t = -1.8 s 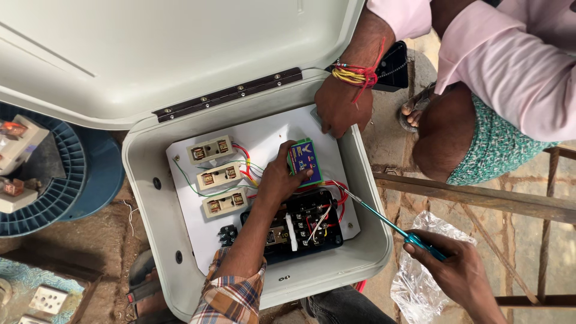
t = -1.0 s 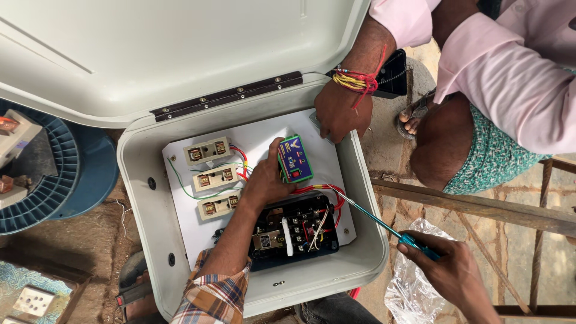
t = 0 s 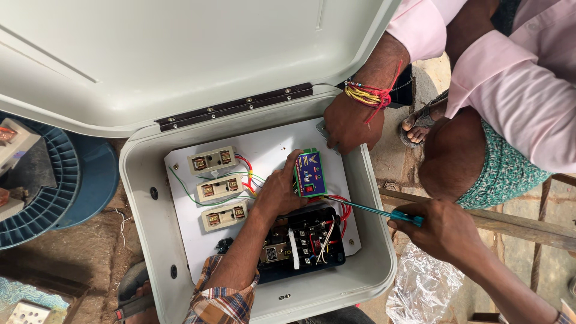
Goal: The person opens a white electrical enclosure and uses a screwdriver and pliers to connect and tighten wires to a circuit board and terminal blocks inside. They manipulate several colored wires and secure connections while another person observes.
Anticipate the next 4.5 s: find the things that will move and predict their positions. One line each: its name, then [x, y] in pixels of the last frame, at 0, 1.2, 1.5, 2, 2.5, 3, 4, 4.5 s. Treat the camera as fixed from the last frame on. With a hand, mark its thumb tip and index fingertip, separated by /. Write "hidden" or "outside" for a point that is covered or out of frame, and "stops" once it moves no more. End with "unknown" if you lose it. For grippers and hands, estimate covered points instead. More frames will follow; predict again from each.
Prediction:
teal-handled screwdriver: [382, 212] [363, 205] [336, 202] [332, 203] [332, 204] [332, 206] [338, 211] [336, 210]
left hand: [306, 201]/[299, 149] [307, 201]/[296, 148] [310, 200]/[297, 150] [313, 204]/[301, 151] [315, 186]/[299, 151] stops
right hand: [388, 222]/[398, 213] [373, 217]/[380, 212] [355, 216]/[362, 211] [352, 217]/[357, 210] [357, 224]/[366, 218] [353, 221]/[362, 211] [346, 224]/[357, 222] [365, 221]/[362, 211]

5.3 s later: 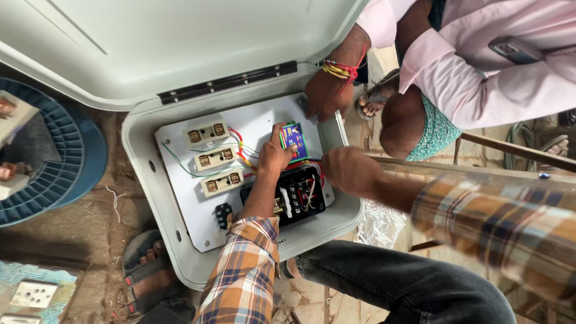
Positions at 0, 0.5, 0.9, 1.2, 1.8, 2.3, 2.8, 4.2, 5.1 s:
right hand: [341, 168]/[341, 157] [345, 166]/[351, 162] [344, 164]/[349, 159] [332, 168]/[348, 170] [342, 173]/[350, 167] [330, 168]/[343, 166] [324, 177]/[341, 183] [338, 174]/[347, 165] [335, 170]/[341, 165]

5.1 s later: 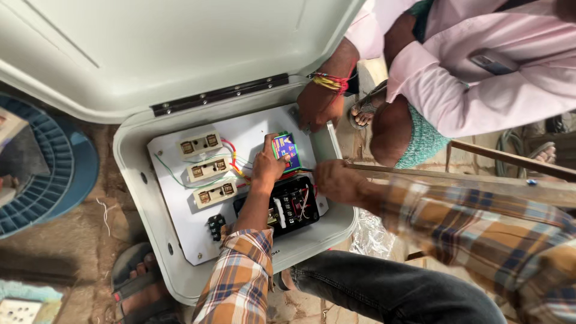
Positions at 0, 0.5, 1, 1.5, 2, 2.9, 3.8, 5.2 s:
teal-handled screwdriver: [310, 170] [314, 170] [312, 170] [313, 172] [309, 174] [304, 160] [384, 177] [340, 264]
blue and green electronic module: [286, 153] [286, 151] [285, 149] [285, 152] [282, 155] [285, 139] [282, 152] [282, 152]
left hand: [291, 157]/[277, 135] [288, 158]/[275, 135] [288, 155]/[276, 133] [289, 159]/[276, 137] [285, 160]/[272, 136] [290, 151]/[275, 128] [249, 136]/[237, 123] [236, 227]/[238, 221]
right hand: [330, 174]/[336, 169] [339, 176]/[344, 170] [337, 178]/[342, 173] [335, 177]/[326, 170] [329, 179]/[336, 171] [312, 171]/[319, 166] [394, 190]/[411, 207] [355, 286]/[369, 269]

